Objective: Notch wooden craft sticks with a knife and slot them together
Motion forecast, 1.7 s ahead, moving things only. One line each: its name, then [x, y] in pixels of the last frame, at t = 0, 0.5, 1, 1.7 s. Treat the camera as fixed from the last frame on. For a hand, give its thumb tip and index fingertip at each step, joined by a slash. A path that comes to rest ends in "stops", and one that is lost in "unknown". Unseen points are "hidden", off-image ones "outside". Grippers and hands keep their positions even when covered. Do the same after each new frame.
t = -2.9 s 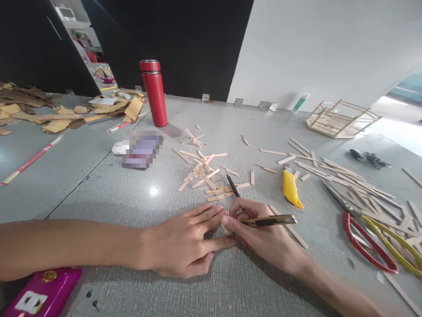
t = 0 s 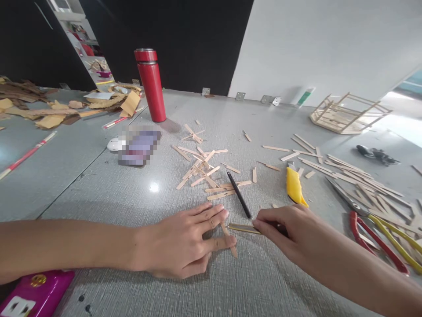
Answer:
slim gold craft knife: [251, 229] [250, 229] [249, 235] [255, 209]
wooden craft stick: [229, 238] [229, 238] [228, 237] [215, 221]
left hand: [212, 256]/[238, 240] [210, 255]/[238, 241] [212, 256]/[238, 241] [208, 217]/[217, 220]
right hand: [253, 221]/[269, 244] [261, 230]/[263, 249] [251, 228]/[266, 253] [258, 205]/[264, 223]

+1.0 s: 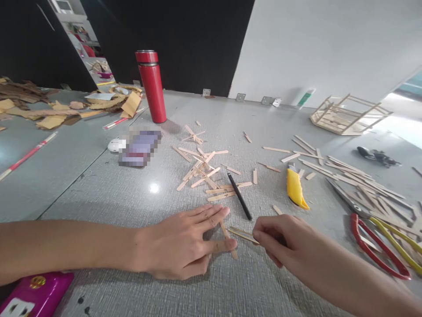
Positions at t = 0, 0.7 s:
slim gold craft knife: [249, 237] [255, 211]
wooden craft stick: [228, 239] [215, 223]
left hand: [212, 258]/[238, 242] [209, 218]/[217, 222]
right hand: [252, 229]/[267, 255] [259, 207]/[265, 224]

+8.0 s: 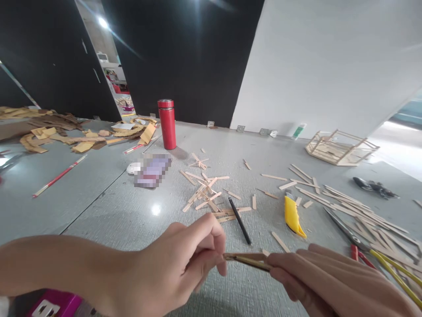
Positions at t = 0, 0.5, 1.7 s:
wooden craft stick: [234, 256] [234, 256] [237, 268]
left hand: [218, 252]/[214, 261] [225, 249]/[215, 249] [245, 299]/[219, 266]

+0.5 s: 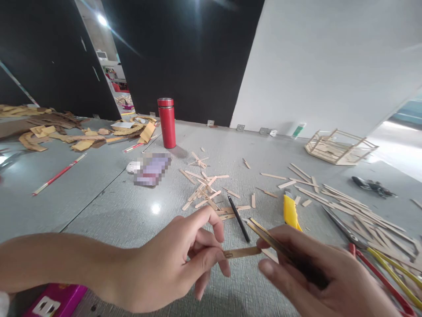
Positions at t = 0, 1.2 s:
wooden craft stick: [233, 253] [237, 265]
left hand: [224, 246]/[214, 246] [244, 294]/[219, 263]

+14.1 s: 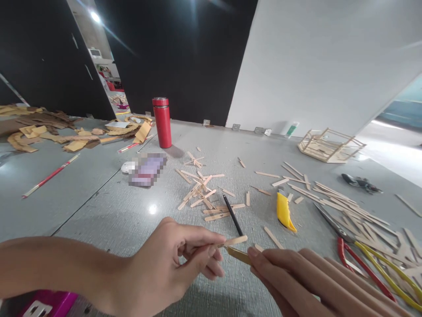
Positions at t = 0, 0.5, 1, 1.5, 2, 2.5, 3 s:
slim gold craft knife: hidden hidden hidden [234, 244] [237, 244] [245, 233] [265, 244]
wooden craft stick: [228, 243] [225, 236] [222, 231] [222, 230] [223, 230] [227, 225] [231, 243]
left hand: [220, 250]/[232, 244] [217, 241]/[227, 236] [214, 233]/[225, 232] [215, 231]/[225, 228] [217, 234]/[226, 231] [220, 225]/[226, 216] [219, 242]/[223, 251]

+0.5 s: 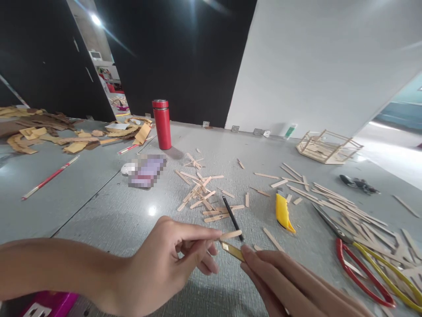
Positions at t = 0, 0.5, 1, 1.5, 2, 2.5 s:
slim gold craft knife: hidden hidden [233, 244] [235, 245] [243, 234] [263, 244]
wooden craft stick: [224, 237] [221, 231] [221, 230] [222, 231] [226, 225] [230, 243]
left hand: [216, 242]/[226, 236] [213, 233]/[224, 232] [213, 232]/[224, 229] [216, 234]/[225, 231] [218, 226]/[224, 217] [218, 242]/[222, 251]

